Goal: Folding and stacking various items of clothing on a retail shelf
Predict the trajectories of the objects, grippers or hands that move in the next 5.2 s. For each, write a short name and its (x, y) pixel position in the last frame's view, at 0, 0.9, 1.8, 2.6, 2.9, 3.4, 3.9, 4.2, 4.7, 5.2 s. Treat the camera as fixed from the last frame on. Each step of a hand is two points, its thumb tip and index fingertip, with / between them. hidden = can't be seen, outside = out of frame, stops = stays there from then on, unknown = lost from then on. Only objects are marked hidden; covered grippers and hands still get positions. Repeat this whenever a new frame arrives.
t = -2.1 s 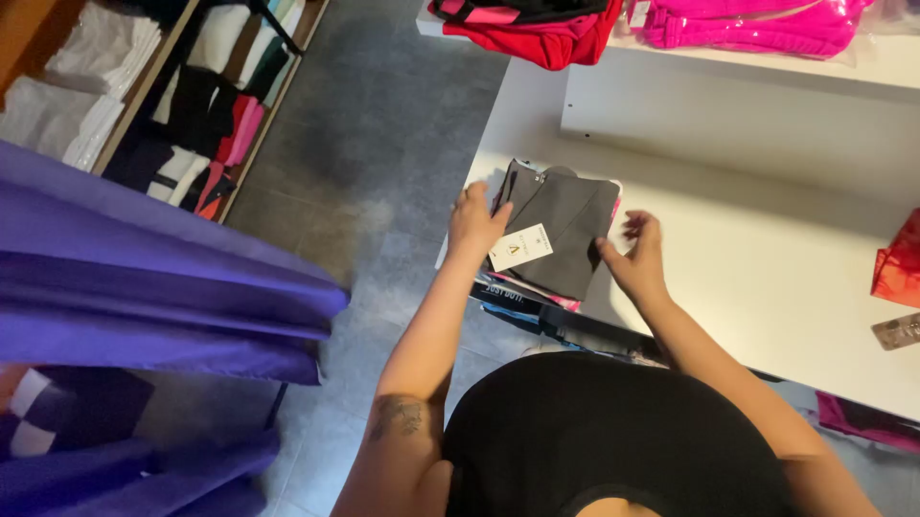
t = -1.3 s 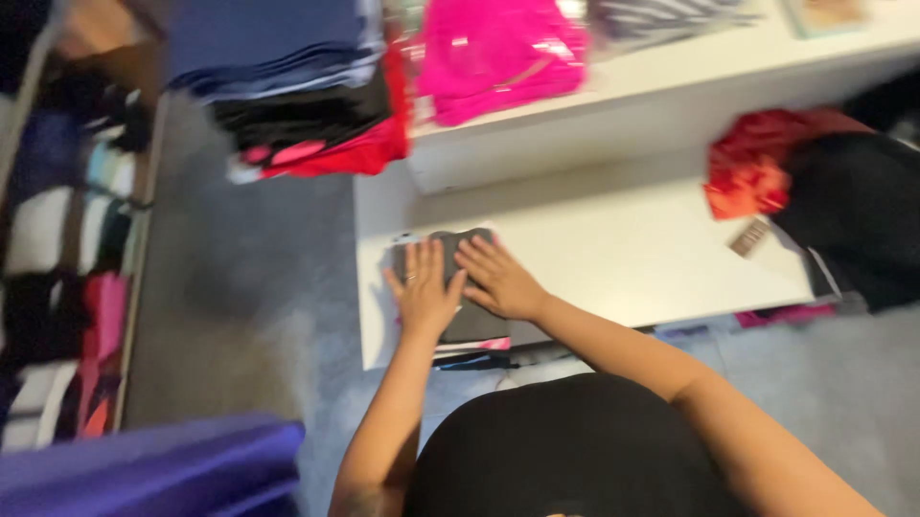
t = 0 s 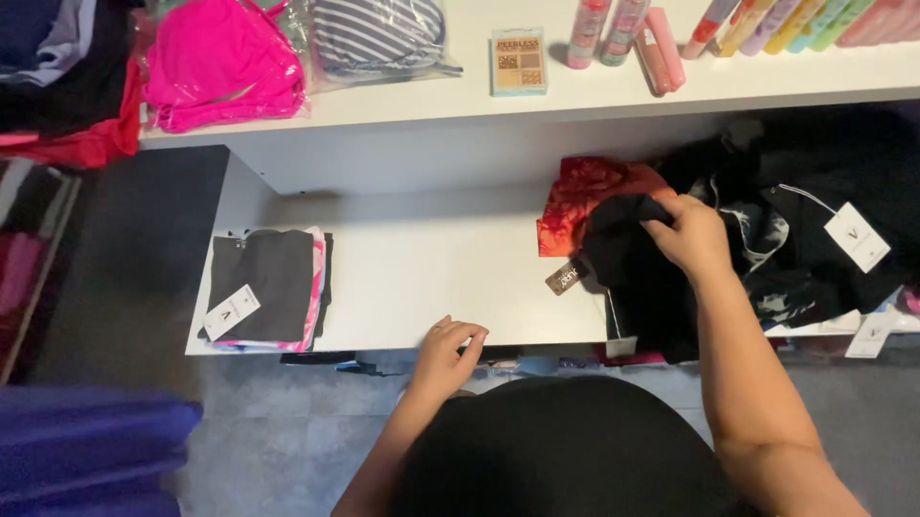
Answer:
black shorts: (643, 266) (495, 299) (493, 287) (483, 304) (464, 325) (479, 290) (501, 349) (458, 376) (362, 422) (316, 433)
left hand: (485, 337)/(487, 336) (462, 282)/(483, 253) (432, 236)/(429, 258) (402, 267)/(417, 259) (413, 281)/(421, 283) (343, 274)/(372, 271) (352, 289)/(334, 281) (274, 357)/(305, 374) (180, 371)/(190, 410) (126, 425)/(145, 445)
right hand: (647, 222)/(653, 205) (576, 253)/(573, 197) (560, 249)/(554, 231) (580, 294)/(616, 290) (526, 351)/(545, 346) (588, 264)/(605, 248) (631, 354)/(660, 303) (600, 279)/(635, 279) (573, 337)/(602, 345) (561, 355)/(581, 388)

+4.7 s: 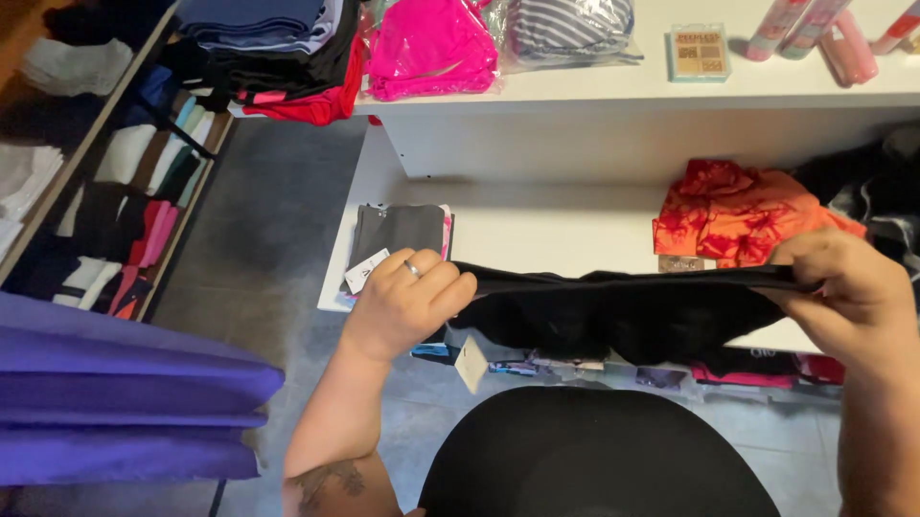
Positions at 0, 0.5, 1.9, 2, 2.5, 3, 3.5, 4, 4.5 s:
black shorts: (615, 313) (562, 326) (569, 284) (560, 275) (600, 270) stops
left hand: (443, 264)/(445, 298) (414, 295)/(417, 317) (497, 174)/(516, 141) (541, 162)/(569, 135) (618, 288)/(625, 255) (612, 259)/(609, 228) (543, 264)/(529, 238) (491, 329)/(482, 319) (527, 349)/(514, 339)
right hand: (769, 288)/(808, 294) (743, 311)/(764, 342) (615, 343)/(599, 333) (632, 345)/(620, 339) (662, 350)/(660, 352) (632, 256)/(634, 236) (607, 241)/(609, 229) (676, 213)/(677, 205) (711, 280)/(722, 278)

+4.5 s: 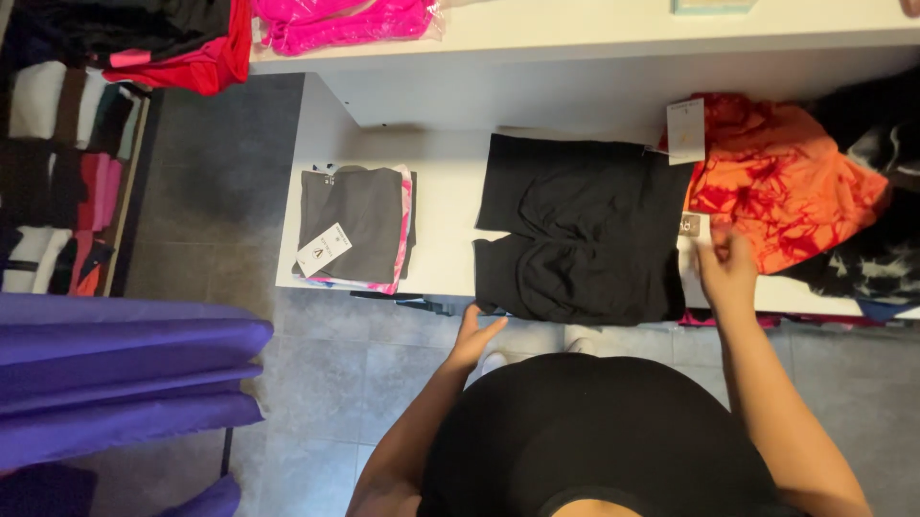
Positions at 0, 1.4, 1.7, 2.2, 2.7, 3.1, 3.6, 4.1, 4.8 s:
black shorts: (582, 230) (518, 280) (538, 274) (550, 264) (548, 238) (565, 242) (574, 241) (544, 238) (543, 236)
left hand: (503, 318)/(490, 305) (457, 322)/(462, 321) (486, 301)/(489, 292) (466, 239)/(465, 228) (481, 193)/(469, 185) (486, 196)/(479, 190) (505, 197)/(491, 189) (465, 225)/(435, 206) (511, 244)/(495, 212)
right hand: (701, 241)/(713, 238) (598, 347)/(596, 342) (568, 336)/(541, 332) (618, 350)/(644, 301) (623, 275)/(622, 276) (643, 272)/(639, 277) (638, 275)/(649, 267) (635, 232)/(661, 210) (640, 242)/(638, 244)

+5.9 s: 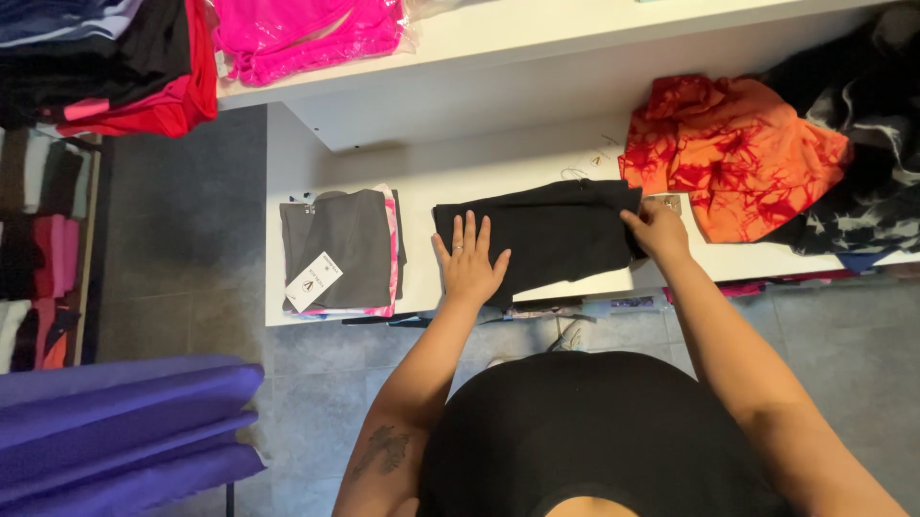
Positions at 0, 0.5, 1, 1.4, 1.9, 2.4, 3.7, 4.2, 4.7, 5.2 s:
black shorts: (540, 237) (539, 237) (535, 240) (535, 240) (539, 240) (572, 219) (570, 212) (529, 251) (528, 248) (523, 254)
left hand: (509, 252)/(486, 219) (506, 256)/(486, 220) (556, 249)/(540, 215) (462, 252)/(421, 232) (480, 254)/(468, 250) (613, 227)/(593, 211) (548, 222)/(537, 191) (507, 242)/(489, 212) (530, 270)/(516, 232) (502, 253)/(510, 246)
right hand: (619, 213)/(634, 218) (607, 194)/(621, 188) (549, 242)/(550, 206) (586, 236)/(585, 208) (553, 251)/(555, 219) (625, 193)/(597, 199) (568, 295)/(544, 250) (575, 232)/(567, 206) (571, 231)/(578, 199) (537, 283)/(529, 273)

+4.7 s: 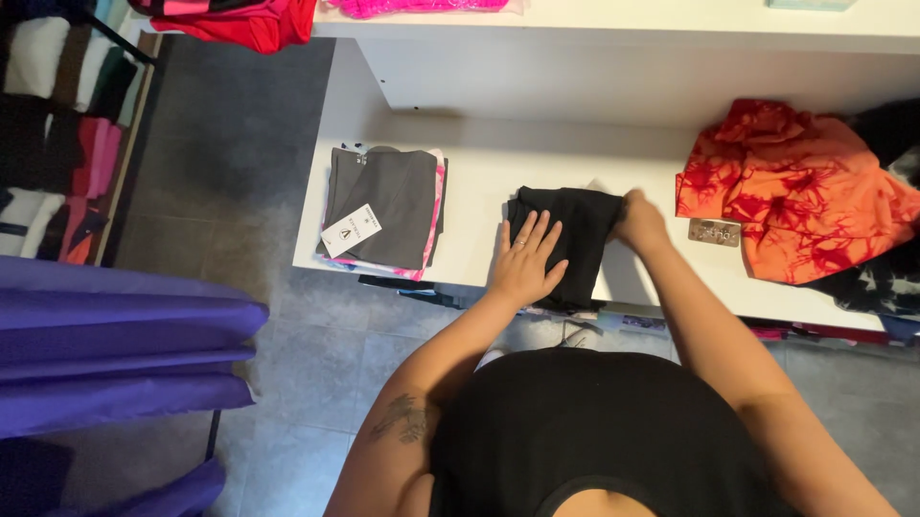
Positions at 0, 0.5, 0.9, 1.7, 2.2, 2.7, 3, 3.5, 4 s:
black shorts: (566, 241) (563, 245) (563, 245) (560, 249) (557, 259) (489, 259) (391, 183) (380, 193) (374, 206)
left hand: (566, 263)/(561, 223) (541, 241)/(550, 236) (576, 275)/(579, 245) (523, 252)/(508, 247) (541, 240)/(520, 250) (454, 256)/(444, 233) (353, 185)/(338, 161) (346, 178)/(306, 153) (412, 200)/(393, 159)
right hand: (611, 235)/(626, 204) (572, 276)/(566, 264) (557, 287)/(561, 279) (582, 261)/(603, 245) (570, 249)/(593, 246) (505, 264)/(515, 226) (419, 209)/(436, 173) (418, 204)/(448, 184) (561, 261)/(550, 258)

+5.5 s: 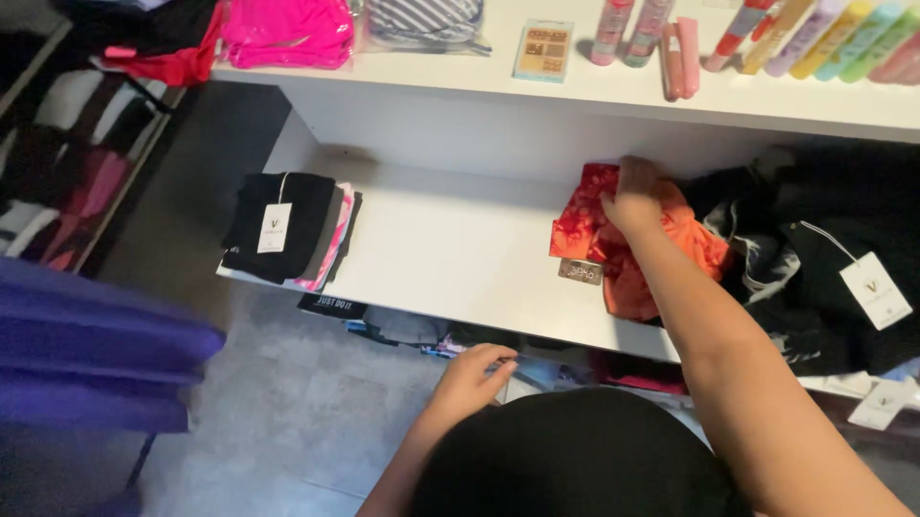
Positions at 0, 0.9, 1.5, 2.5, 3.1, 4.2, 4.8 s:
orange-red tie-dye shorts: (632, 241) (519, 302) (240, 341) (365, 272) (452, 274) (430, 253) (359, 238)
left hand: (512, 367)/(517, 358) (441, 266)/(428, 262) (263, 249)/(269, 227) (376, 308)/(384, 304) (467, 296)/(467, 274) (505, 275)/(512, 258) (395, 252)/(446, 252)
right hand: (604, 191)/(624, 158) (687, 171)/(692, 182) (607, 213)/(615, 211) (577, 343)/(570, 331) (559, 349)/(561, 354) (536, 341)/(545, 322) (427, 318)/(424, 283)

